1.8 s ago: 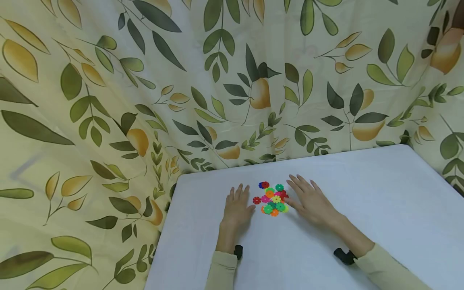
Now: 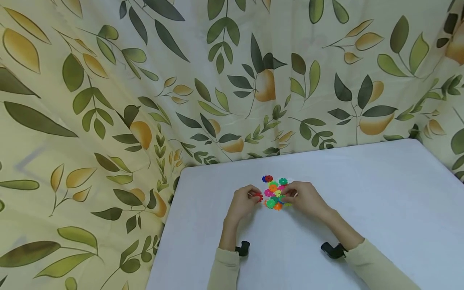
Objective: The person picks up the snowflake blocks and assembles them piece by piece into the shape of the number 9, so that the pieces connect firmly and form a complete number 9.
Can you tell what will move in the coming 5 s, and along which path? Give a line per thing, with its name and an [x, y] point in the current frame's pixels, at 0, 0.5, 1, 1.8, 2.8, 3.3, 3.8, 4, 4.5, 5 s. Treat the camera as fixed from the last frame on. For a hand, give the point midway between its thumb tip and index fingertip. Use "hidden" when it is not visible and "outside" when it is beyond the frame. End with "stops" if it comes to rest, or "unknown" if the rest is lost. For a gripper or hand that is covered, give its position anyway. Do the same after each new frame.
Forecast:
red snowflake block: [259, 197] [262, 201] [263, 201] [262, 202] [260, 203] [260, 202] [262, 205] [261, 205] [262, 207] [264, 209]
green snowflake block: [279, 198] [272, 197] [270, 195] [267, 196] [263, 195] [264, 195] [265, 197] [266, 198] [267, 200] [268, 202]
blue snowflake block: hidden [281, 202] [281, 202] hidden [281, 199] [279, 198] [276, 193] [275, 193] [275, 195] [274, 198]
right hand: [290, 199] [282, 195] [281, 195] [279, 197] [289, 198] [289, 200] [285, 191] [284, 191] [285, 192] [283, 195]

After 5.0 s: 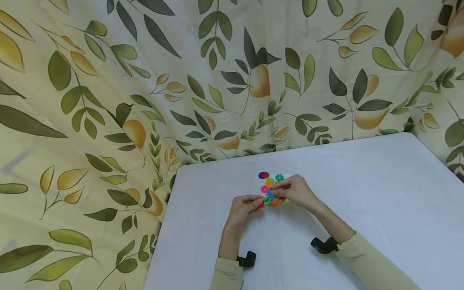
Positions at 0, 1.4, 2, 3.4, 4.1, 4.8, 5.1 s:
blue snowflake block: [270, 194] [264, 194] [262, 194] [260, 194] [260, 193] [262, 195] [261, 197]
yellow snowflake block: [286, 200] [286, 199] [286, 198] [269, 191] [268, 191] stops
right hand: [279, 192] [291, 195] [293, 198] [280, 192] stops

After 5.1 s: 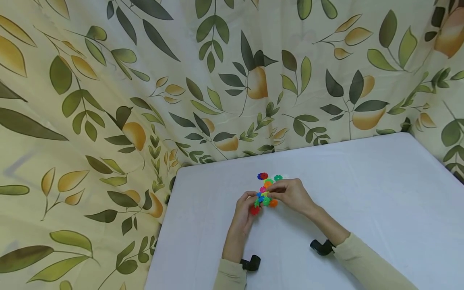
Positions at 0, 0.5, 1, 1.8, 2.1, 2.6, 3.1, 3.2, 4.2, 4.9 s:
blue snowflake block: [260, 197] [258, 198] [257, 200] [254, 196] [254, 197] [255, 197] [255, 197] [255, 198] [254, 206] [252, 206]
orange snowflake block: hidden [280, 192] [280, 191] [276, 190] [271, 192] [269, 192] [268, 194] [268, 195] [262, 194] [259, 194]
right hand: [276, 194] [287, 190] [287, 190] [285, 191] [281, 189] [279, 189] [278, 191] [278, 193] [278, 190] [280, 194]

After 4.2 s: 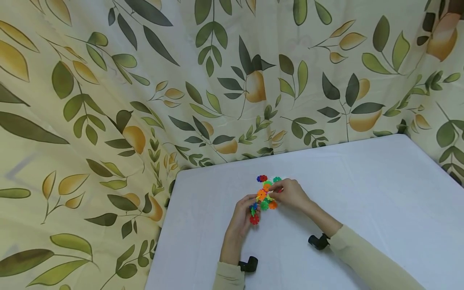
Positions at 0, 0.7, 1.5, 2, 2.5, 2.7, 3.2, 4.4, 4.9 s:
red snowflake block: [254, 219] [253, 221] [254, 223] [255, 222] [257, 224] [258, 226] [261, 225] [265, 225] [264, 226]
orange snowflake block: [261, 196] [258, 196] [257, 198] [257, 197] [258, 198] [258, 199] [254, 197] [256, 204] [256, 203]
pale yellow snowflake block: [270, 196] [271, 196] [265, 195] [263, 196] stops

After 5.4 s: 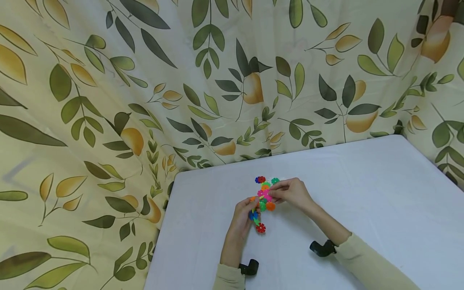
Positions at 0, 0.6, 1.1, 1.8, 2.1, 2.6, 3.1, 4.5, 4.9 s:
green snowflake block: [257, 222] [257, 225] [255, 224] [257, 223] [257, 224] [258, 225] [258, 226] [261, 231] [262, 231]
blue snowflake block: [253, 216] [253, 217] [252, 217] [252, 218] [252, 219] [252, 220] [252, 221] [255, 226] [255, 227]
orange snowflake block: [252, 200] [254, 201] [253, 201] [253, 205] [252, 206] [251, 209] [251, 209] [252, 212] [251, 213]
pink snowflake block: [267, 195] [266, 197] [266, 197] [261, 194] [260, 194] [258, 195] [258, 195] [258, 199] [258, 200]
orange snowflake block: [270, 206] [270, 206] [270, 206] [270, 206] [269, 206] [271, 203] [266, 193] [263, 199] [262, 200]
right hand: [277, 192] [277, 194] [276, 195] [276, 201] [277, 205] [280, 203] [276, 195] [273, 200] [272, 201]

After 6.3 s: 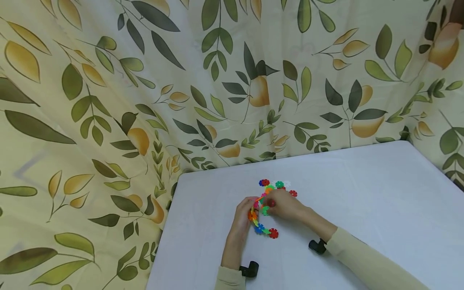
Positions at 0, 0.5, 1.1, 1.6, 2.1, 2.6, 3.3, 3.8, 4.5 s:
red snowflake block: [273, 233] [273, 232] [274, 235] [275, 236] [274, 237] [275, 238] [278, 232] [281, 232] [283, 231]
blue snowflake block: [259, 229] [259, 228] [261, 229] [261, 230] [260, 232] [261, 232] [264, 230] [267, 232] [269, 232]
green snowflake block: [265, 210] [267, 203] [267, 196] [267, 197] [268, 198] [268, 200] [263, 197] stops
right hand: [272, 209] [279, 203] [278, 194] [278, 195] [278, 197] [278, 199] [277, 202] [279, 206] [278, 201]

